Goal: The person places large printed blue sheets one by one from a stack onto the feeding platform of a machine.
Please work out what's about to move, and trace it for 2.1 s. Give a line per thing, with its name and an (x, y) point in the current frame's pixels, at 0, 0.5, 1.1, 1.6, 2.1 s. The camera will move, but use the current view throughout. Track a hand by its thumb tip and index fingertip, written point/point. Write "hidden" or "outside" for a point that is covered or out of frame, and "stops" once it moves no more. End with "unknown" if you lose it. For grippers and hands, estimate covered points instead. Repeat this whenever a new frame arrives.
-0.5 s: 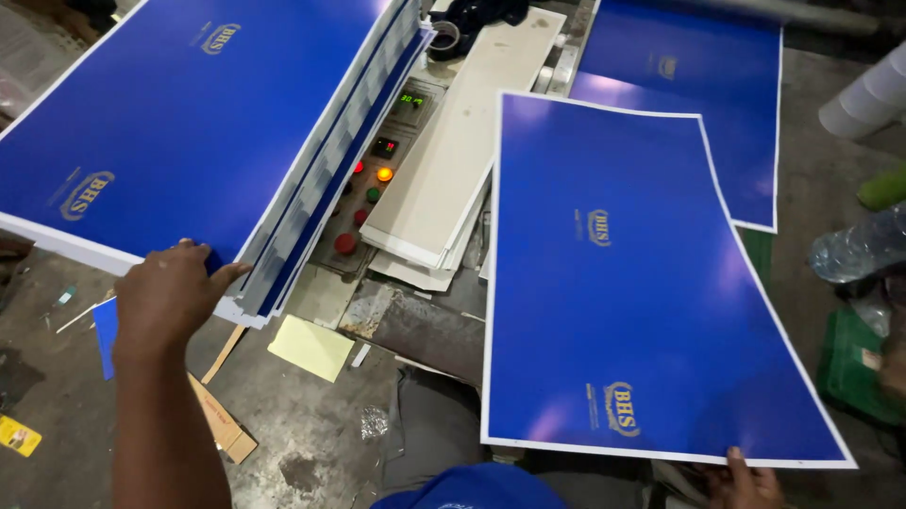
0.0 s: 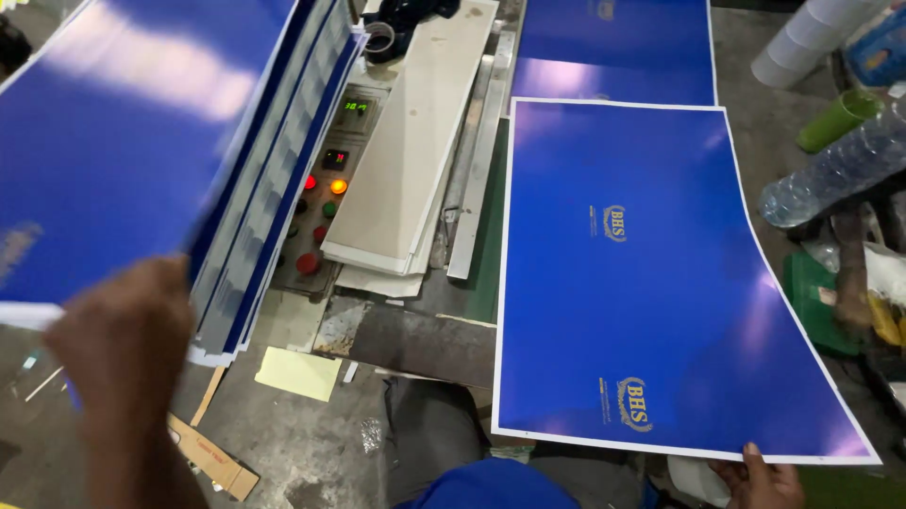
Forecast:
large blue printed sheet: (640, 283) (615, 278) (845, 194) stops
large blue printed sheet: (120, 141) (205, 205) (272, 230) (439, 272) (537, 290)
left hand: (169, 275)/(164, 294) (373, 314)/(361, 322) (453, 344)/(445, 337) (631, 378)/(614, 369) (445, 295)/(432, 281)
right hand: (748, 445)/(753, 427) (696, 433)/(698, 422) (678, 386)/(682, 371) (571, 419)/(563, 393) (664, 391)/(662, 385)

